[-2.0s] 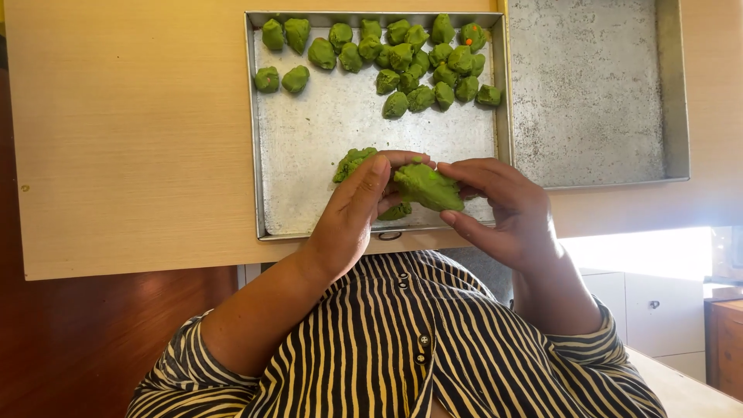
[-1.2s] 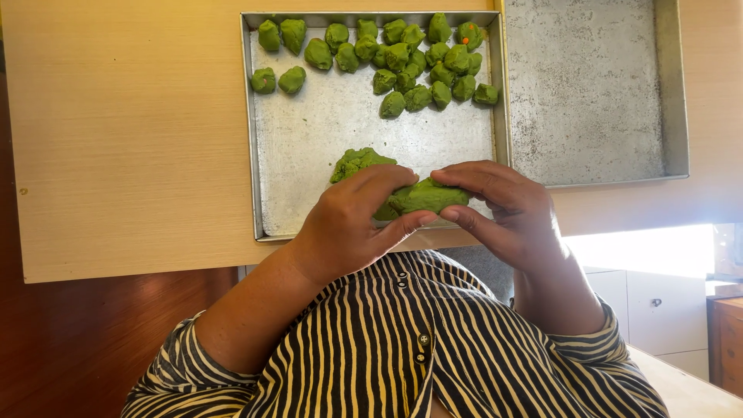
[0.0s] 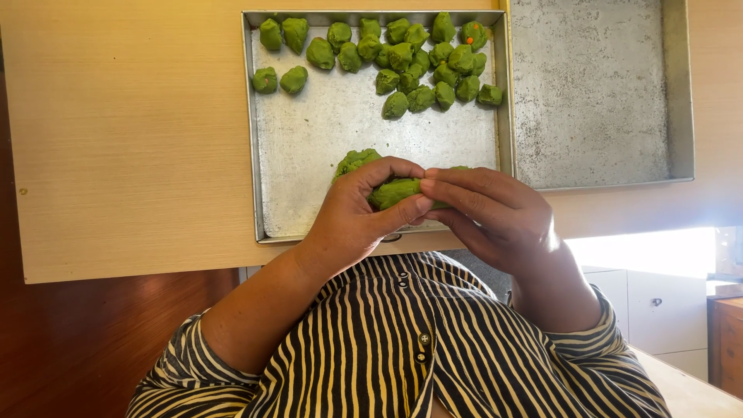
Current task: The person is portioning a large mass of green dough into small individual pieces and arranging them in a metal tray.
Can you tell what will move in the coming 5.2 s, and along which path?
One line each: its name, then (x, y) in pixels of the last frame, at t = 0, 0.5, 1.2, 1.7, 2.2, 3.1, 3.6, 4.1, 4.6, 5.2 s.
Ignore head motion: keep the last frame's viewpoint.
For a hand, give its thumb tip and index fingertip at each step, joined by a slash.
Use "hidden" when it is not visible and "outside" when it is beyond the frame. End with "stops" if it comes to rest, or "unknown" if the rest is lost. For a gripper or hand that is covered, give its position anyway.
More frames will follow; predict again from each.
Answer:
green dough log: (404, 194) (399, 197) (397, 197) (392, 197) (385, 200) (374, 200) (376, 188) (388, 191) (387, 190) (379, 193)
small green dough piece: hidden (449, 183) (441, 183) (457, 169) (479, 151) (404, 115) (344, 81) stops
left hand: (425, 203)/(427, 177) (423, 195)/(425, 180) (420, 203)/(427, 185) (405, 193)/(415, 177) (399, 199)/(409, 180) (383, 207)/(392, 173) (384, 191)/(385, 167) (399, 191)/(404, 176) (392, 186)/(398, 174) (378, 196)/(389, 175)
right hand: (426, 207)/(423, 188) (449, 184)/(446, 167) (431, 201)/(423, 191) (460, 165)/(461, 155) (465, 152)/(458, 139) (393, 143)/(381, 96) (385, 209)/(375, 161) (404, 195)/(407, 181) (463, 162)/(436, 137) (433, 162)/(420, 141)

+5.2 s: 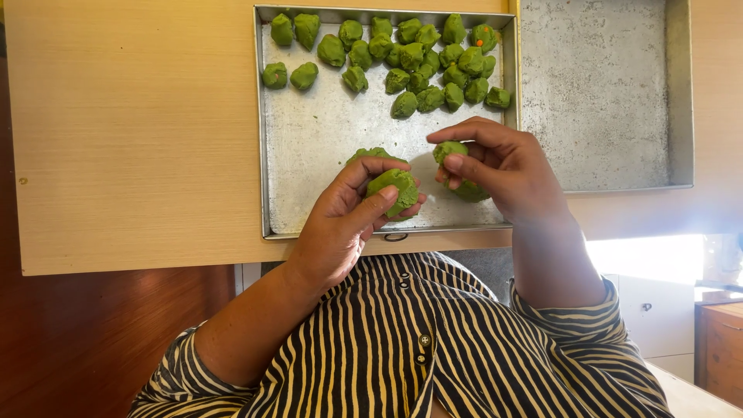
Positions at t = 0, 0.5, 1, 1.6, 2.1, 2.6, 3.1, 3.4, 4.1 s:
green dough log: (392, 190) (400, 191) (409, 184) (417, 178) (416, 172) (419, 176) (418, 179) (416, 181) (418, 174)
small green dough piece: (450, 154) (405, 57) (379, 74) stops
small green dough piece: hidden hidden hidden hidden (467, 150) (471, 156) (470, 157) (471, 152) (447, 69)
left hand: (392, 193)/(403, 173) (404, 194)/(411, 163) (415, 187)/(419, 163) (427, 180)/(433, 159) (420, 171)/(428, 149) (409, 162)/(429, 150) (408, 168)/(424, 155) (407, 172)/(420, 157) (412, 183)/(424, 152)
right hand: (445, 161)/(432, 140) (423, 96)/(421, 36) (409, 210)/(410, 162) (433, 188)/(434, 173) (480, 148)/(461, 128) (475, 154)/(471, 138) (476, 153)/(467, 142) (480, 143)/(473, 140) (483, 103)/(485, 63)

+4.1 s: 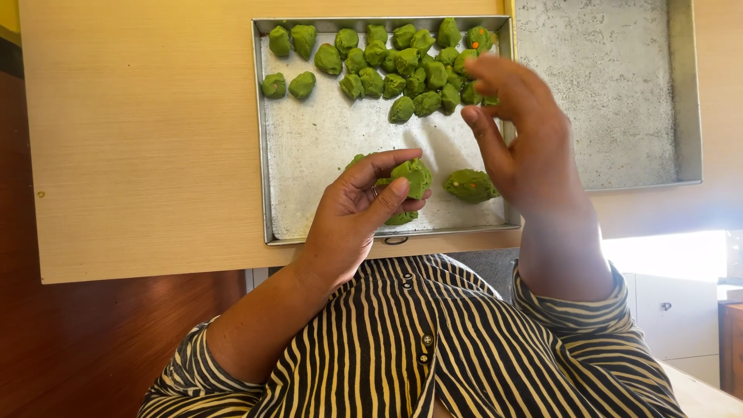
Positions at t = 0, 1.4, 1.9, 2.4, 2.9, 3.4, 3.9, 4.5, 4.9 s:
green dough log: (410, 179) (405, 180) (403, 180) (400, 184) (411, 160) hidden hidden hidden hidden
large oval green dough lump: (471, 186) (471, 186) (471, 186) (471, 186) (471, 186) (462, 184) (485, 170) (511, 186) (520, 179)
small green dough piece: hidden (461, 166) (468, 159) (450, 138) (387, 64) stops
left hand: (404, 188)/(416, 157) (405, 178)/(416, 159) (399, 179)/(413, 158) (401, 185)/(408, 161) (385, 174)/(400, 139) (392, 173)/(407, 135) (394, 178)/(411, 151) (400, 180)/(415, 157) (404, 183)/(417, 159)
right hand: (472, 107)/(472, 68) (467, 167)/(457, 154) (452, 169)/(454, 145) (436, 135)/(428, 120) (413, 177)/(389, 136) (469, 199)/(450, 170) (471, 175)/(466, 146) (496, 183)/(493, 172) (558, 137)/(517, 176)

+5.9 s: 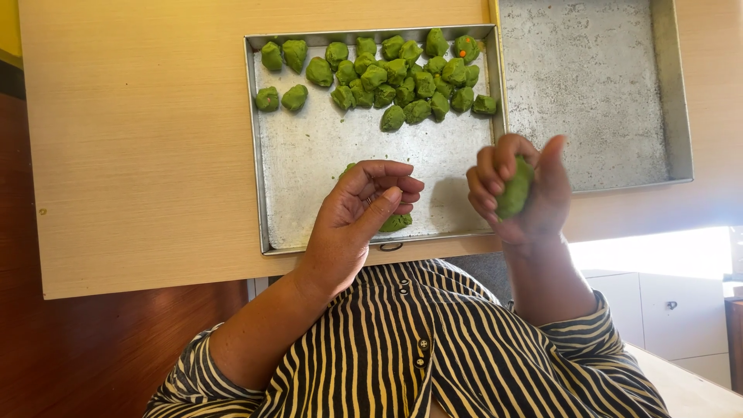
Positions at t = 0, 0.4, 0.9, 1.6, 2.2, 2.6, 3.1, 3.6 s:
large oval green dough lump: (512, 187) (508, 177) (513, 192) (506, 202) (498, 175) (492, 204) (417, 199) (397, 195)
left hand: (396, 195)/(408, 173) (395, 195)/(407, 175) (395, 192)/(407, 169) (397, 192)/(409, 171) (399, 193)/(411, 172) (404, 197)/(414, 172) (417, 206)/(420, 164) (418, 212)/(404, 178)
right hand: (561, 143)/(510, 181) (520, 162)/(510, 154) (554, 140)/(515, 193) (525, 161)/(507, 196) (502, 165)/(499, 135) (506, 153)/(486, 197) (406, 244)/(407, 166) (415, 213)/(417, 195)

